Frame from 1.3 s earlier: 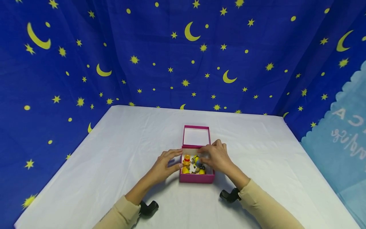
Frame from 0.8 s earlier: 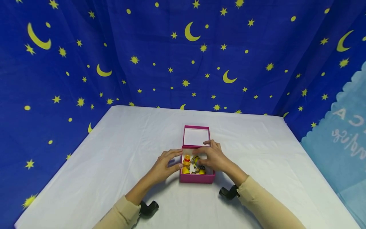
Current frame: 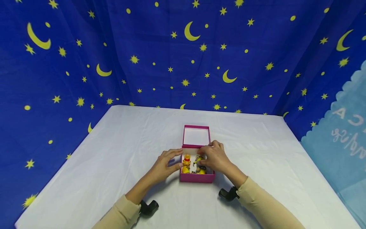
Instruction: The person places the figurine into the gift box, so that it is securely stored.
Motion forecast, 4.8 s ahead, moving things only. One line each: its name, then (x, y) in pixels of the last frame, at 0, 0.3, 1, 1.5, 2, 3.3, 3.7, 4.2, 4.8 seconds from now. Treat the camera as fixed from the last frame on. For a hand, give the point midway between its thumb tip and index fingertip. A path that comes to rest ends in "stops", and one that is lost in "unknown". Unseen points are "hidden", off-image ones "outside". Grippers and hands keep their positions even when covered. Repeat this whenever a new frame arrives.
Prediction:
left hand: (182, 159) (182, 159) (179, 151) (178, 140) (178, 135) (180, 134) stops
right hand: (196, 159) (196, 159) (202, 150) (205, 141) (210, 136) (211, 139) stops

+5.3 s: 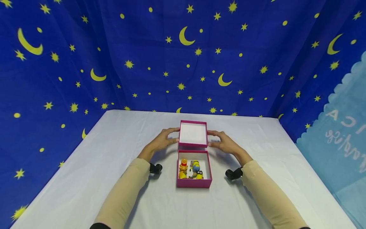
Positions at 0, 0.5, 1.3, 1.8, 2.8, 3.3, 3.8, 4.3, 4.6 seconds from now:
pink gift box lid with white inside: (193, 134) (193, 131) (193, 132) (194, 135) (192, 138) (194, 136) (195, 137) (195, 146) (194, 151)
left hand: (178, 134) (177, 132) (176, 135) (175, 138) (173, 143) (174, 143) (174, 146) (175, 153) (175, 156)
right hand: (206, 138) (206, 136) (208, 138) (210, 141) (209, 146) (210, 144) (212, 146) (213, 152) (212, 156)

